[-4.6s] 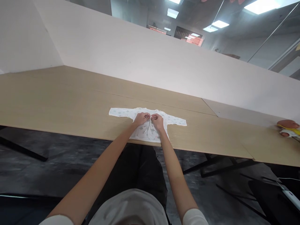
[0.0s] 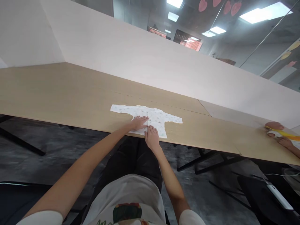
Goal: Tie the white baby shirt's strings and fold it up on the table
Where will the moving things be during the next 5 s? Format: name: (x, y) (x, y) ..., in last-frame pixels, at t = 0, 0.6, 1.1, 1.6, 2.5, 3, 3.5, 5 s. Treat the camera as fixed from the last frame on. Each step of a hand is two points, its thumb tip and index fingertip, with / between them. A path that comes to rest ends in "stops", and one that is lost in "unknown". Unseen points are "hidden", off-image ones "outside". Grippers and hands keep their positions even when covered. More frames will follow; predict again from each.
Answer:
white patterned baby shirt: (148, 121) (146, 120) (148, 107) (146, 118) (146, 120) (146, 120) hidden (146, 118)
left hand: (147, 126)/(149, 120) (129, 110)/(127, 106) (128, 95)/(125, 92) (118, 114)/(117, 114) (108, 116)/(106, 113) (107, 115)/(104, 113) unknown
right hand: (145, 132)/(147, 127) (167, 116)/(166, 116) (174, 104)/(174, 105) (171, 124)/(168, 125) (181, 123)/(180, 120) (137, 124)/(135, 119) (116, 178)/(111, 177) (162, 114)/(160, 113)

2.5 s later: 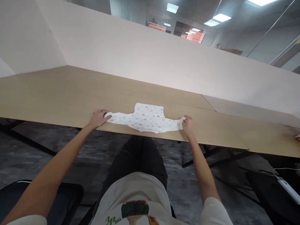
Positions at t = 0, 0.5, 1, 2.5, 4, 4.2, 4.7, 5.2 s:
right hand: (184, 120)/(183, 116) (140, 123)/(138, 117) (122, 175)/(118, 174) (164, 112)/(163, 111) (163, 113)/(162, 113) stops

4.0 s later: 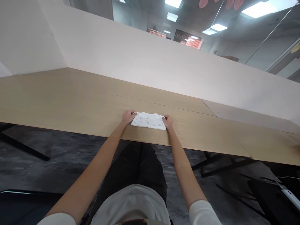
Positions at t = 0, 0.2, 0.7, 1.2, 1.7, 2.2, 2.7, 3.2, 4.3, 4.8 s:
white patterned baby shirt: (149, 121) (149, 121) (149, 121) (148, 122) (156, 101) (144, 127) (143, 125) (150, 124) stops
left hand: (137, 114)/(136, 114) (137, 114)/(136, 114) (136, 114)/(136, 114) (136, 114)/(136, 114) (140, 82)/(138, 82) (134, 107)/(130, 107) (117, 111)/(112, 109) (118, 108)/(118, 106) (151, 115)/(152, 116) (152, 120)/(152, 119)
right hand: (163, 118)/(162, 117) (163, 118)/(162, 117) (163, 118)/(162, 117) (163, 118)/(162, 118) (179, 90)/(182, 96) (166, 113)/(170, 116) (175, 117)/(175, 117) (186, 120)/(183, 117) (155, 115)/(153, 116) (157, 114)/(158, 112)

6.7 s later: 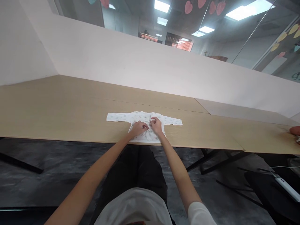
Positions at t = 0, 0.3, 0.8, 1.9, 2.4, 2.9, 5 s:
left hand: (148, 128)/(147, 129) (148, 127)/(147, 129) (146, 128)/(148, 128) (146, 127)/(148, 128) (147, 121)/(147, 122) (148, 117)/(148, 117) (145, 122)/(148, 122)
right hand: (152, 122)/(151, 119) (150, 129)/(148, 126) (150, 129)/(150, 125) (149, 121)/(150, 121) (151, 119)/(149, 118) (151, 118)/(148, 117) (148, 118)/(147, 120)

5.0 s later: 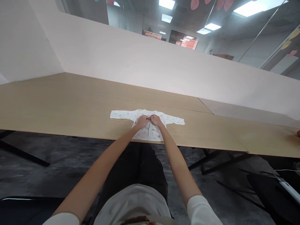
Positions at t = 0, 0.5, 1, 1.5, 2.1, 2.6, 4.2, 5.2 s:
left hand: (148, 120)/(150, 121) (149, 121)/(151, 120) (149, 119)/(151, 119) (149, 119)/(150, 118) (148, 119)/(150, 119) (146, 124)/(149, 126) (148, 127)/(151, 126) (127, 114)/(124, 113)
right hand: (150, 117)/(149, 119) (154, 121)/(151, 117) (153, 120)/(151, 117) (153, 120)/(151, 119) (152, 121)/(151, 118) (151, 123)/(150, 121) (153, 127)/(152, 125) (167, 113)/(166, 115)

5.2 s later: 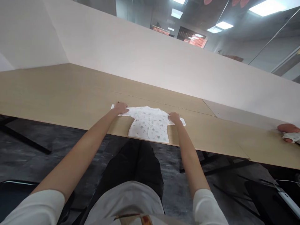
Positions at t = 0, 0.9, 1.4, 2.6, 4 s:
left hand: (128, 110)/(126, 109) (118, 124)/(118, 123) (114, 115)/(111, 112) (123, 108)/(120, 103) (130, 116)/(132, 117)
right hand: (169, 113)/(168, 114) (172, 133)/(173, 133) (185, 128)/(189, 129) (111, 185)/(106, 180) (168, 126)/(165, 125)

